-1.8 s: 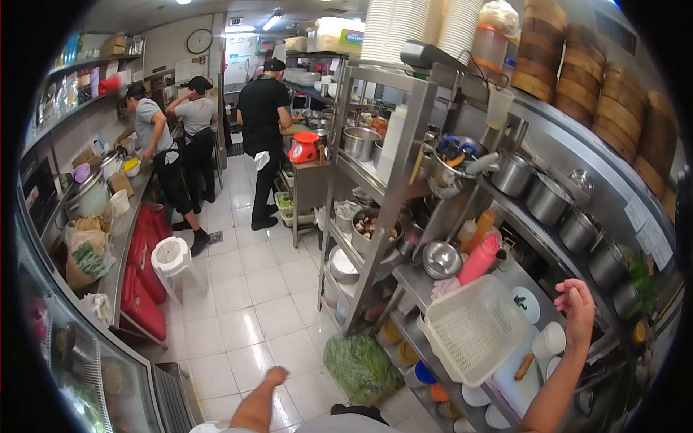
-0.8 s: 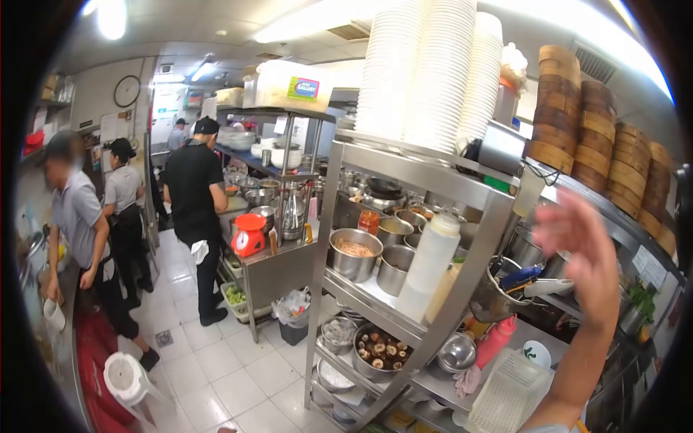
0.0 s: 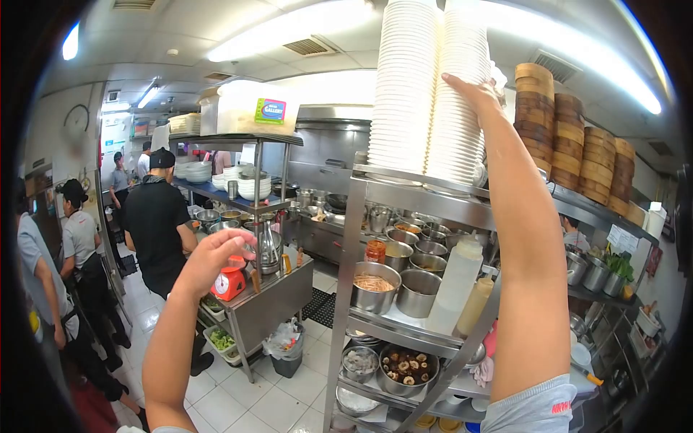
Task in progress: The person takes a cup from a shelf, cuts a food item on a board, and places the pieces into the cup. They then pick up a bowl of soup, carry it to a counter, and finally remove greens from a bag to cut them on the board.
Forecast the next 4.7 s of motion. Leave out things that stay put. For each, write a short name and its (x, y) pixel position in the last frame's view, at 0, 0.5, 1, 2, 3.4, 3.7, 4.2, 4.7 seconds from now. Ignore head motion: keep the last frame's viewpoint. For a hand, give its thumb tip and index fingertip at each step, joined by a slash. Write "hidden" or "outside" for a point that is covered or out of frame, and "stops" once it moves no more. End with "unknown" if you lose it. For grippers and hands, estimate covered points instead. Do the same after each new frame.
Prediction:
small white paper cup: hidden hidden hidden hidden outside outside outside (587, 386)
left hand: (239, 236)/(250, 237) (339, 151)/(341, 149) (510, 16)/outside unknown
right hand: (443, 77)/(489, 81) (446, 76)/(490, 69) (458, 79)/(517, 60) unknown

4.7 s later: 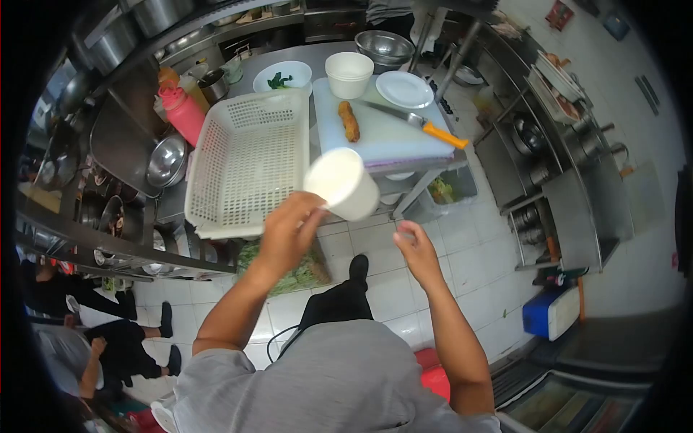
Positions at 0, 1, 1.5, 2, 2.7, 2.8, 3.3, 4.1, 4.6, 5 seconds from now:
small white paper cup: (341, 184) (339, 121) stops
orange-handled knife: (419, 123) (419, 123) (419, 123) (419, 123) (415, 118) (419, 118) (450, 129) (470, 138) (471, 141) (482, 142)
metal tongs: hidden (434, 65) (434, 65) (408, 83) (375, 143) (370, 141) (349, 127) (388, 138) (385, 139) (392, 143)
golden fried food roll: (349, 121) (349, 121) (349, 121) (349, 121) (349, 121) (349, 121) (386, 131) (410, 134) stops
left hand: (323, 213)/(325, 204) (346, 131)/(346, 125) (370, 124)/(365, 113) (400, 68)/(398, 75) (383, 143)/(370, 124) (373, 139)/(370, 121) (376, 127)/(375, 122) (400, 143)/(391, 123) (394, 141)/(389, 121) (401, 141)/(398, 126)
right hand: (396, 232)/(400, 223) (405, 125)/(401, 110) (433, 57)/(441, 60) (422, 89)/(418, 79) (438, 132)/(432, 119) (441, 132)/(434, 121) (476, 142)/(465, 137) (492, 154)/(486, 148) (488, 155)/(489, 154) (501, 157)/(504, 154)

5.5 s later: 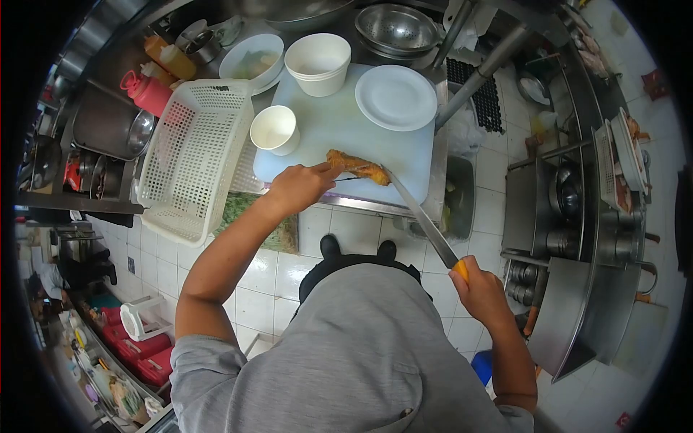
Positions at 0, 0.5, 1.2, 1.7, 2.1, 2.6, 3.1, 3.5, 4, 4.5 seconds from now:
orange-handled knife: (434, 235) (418, 219) (401, 195) (404, 203) (401, 204) (409, 209) (413, 223) (406, 213) (411, 218) (398, 195)
metal tongs: (341, 173) (345, 171) (345, 171) (348, 170) (346, 169) (327, 170) (329, 167) (332, 165) (334, 164) (327, 168)
left hand: (329, 182)/(339, 163) (331, 182)/(341, 166) (326, 181)/(340, 166) (327, 182)/(341, 167) (330, 183)/(339, 168) (314, 180)/(323, 152) (318, 175)/(327, 157) stops
right hand: (453, 272)/(465, 267) (434, 256)/(448, 251) (419, 231)/(432, 224) (424, 242)/(438, 234) (415, 240)/(429, 234) (427, 253)/(443, 248) (433, 268)/(448, 264) (423, 251)/(438, 246) (426, 253)/(441, 244) (414, 237)/(430, 230)

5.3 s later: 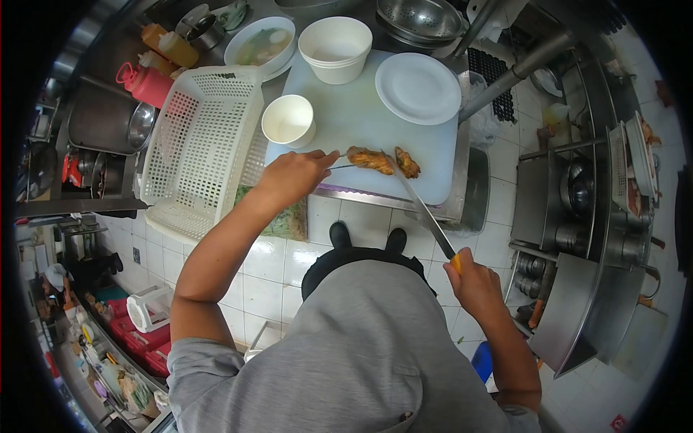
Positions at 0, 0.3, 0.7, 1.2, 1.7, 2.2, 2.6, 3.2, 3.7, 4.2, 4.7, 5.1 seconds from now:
orange-handled knife: (431, 222) (407, 181) (406, 183) (407, 190) (425, 198) (427, 224) (421, 208) (403, 190) (415, 198) (425, 217) (423, 211) (402, 194)
left hand: (327, 171)/(335, 151) (327, 171)/(338, 155) (319, 171)/(338, 155) (320, 175)/(340, 158) (331, 178)/(338, 156) (320, 178)/(327, 155) (320, 172)/(329, 155) (317, 174)/(330, 156) (323, 180)/(328, 156) (315, 177)/(322, 155) stops
right hand: (447, 263)/(462, 259) (426, 222)/(440, 215) (427, 228)/(441, 218) (428, 231)/(442, 222) (441, 245)/(458, 237) (447, 267)/(463, 259) (441, 249)/(456, 241) (427, 232)/(441, 221) (435, 242)/(452, 231) (446, 255)/(461, 244) (444, 250)/(457, 234) (422, 229)/(437, 218)

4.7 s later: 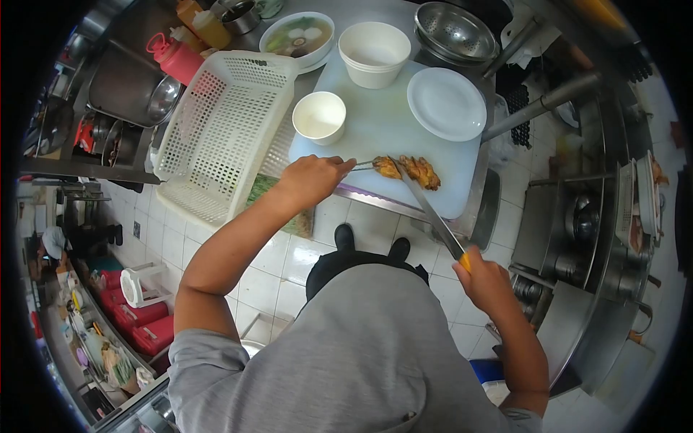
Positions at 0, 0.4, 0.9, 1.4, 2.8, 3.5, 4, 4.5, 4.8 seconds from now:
orange-handled knife: (440, 224) (425, 207) (434, 216) (429, 221) (421, 219) (446, 196) (447, 160) (435, 156) (435, 156)
metal tongs: (357, 166) (358, 166) (355, 168) (353, 168) (356, 169) (351, 175) (355, 146) stops
left hand: (336, 174)/(349, 157) (340, 174)/(350, 158) (342, 177)/(351, 158) (339, 178)/(347, 157) (342, 180)/(348, 165) (342, 185)/(344, 168) (356, 164)/(343, 141) (371, 170)/(377, 139) (374, 172)/(392, 140)
right hand: (455, 263)/(469, 250) (436, 241)/(451, 233) (445, 255)/(463, 242) (441, 256)/(459, 250) (440, 255)/(454, 246) (461, 237)/(473, 227) (463, 186)/(468, 167) (421, 189)/(438, 162) (414, 186)/(432, 157)

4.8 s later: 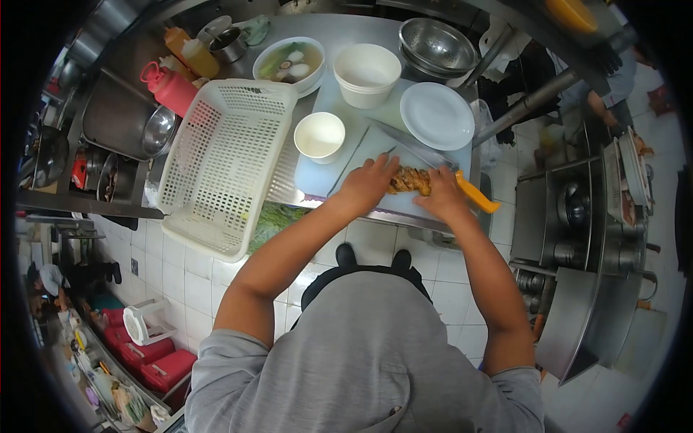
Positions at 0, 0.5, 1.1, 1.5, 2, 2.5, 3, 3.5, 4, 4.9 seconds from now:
small white paper cup: (321, 137) (321, 137) (321, 137) (321, 137) (318, 139) (320, 140) (315, 170) (226, 333) (185, 352) (119, 359)
golden fried food roll: (409, 181) (410, 179) (357, 135) (314, 140) (314, 142) (318, 141) (303, 172) (212, 346) (177, 366) (117, 359)
left hand: (380, 188)/(393, 156) (388, 180)/(401, 161) (334, 152)/(341, 126) (307, 152)/(303, 135) (303, 151)/(302, 162) (305, 149)/(313, 158) (281, 192)/(285, 204) (210, 362)/(218, 368) (178, 376)/(183, 377) (117, 366)/(120, 365)
right hand: (418, 197)/(431, 168) (418, 186)/(423, 166) (370, 138)/(365, 116) (317, 134)/(308, 121) (324, 132)/(327, 128) (326, 127)/(328, 122) (322, 121)/(320, 116) (204, 325)/(201, 318) (258, 308)/(266, 300) (139, 276)/(141, 272)

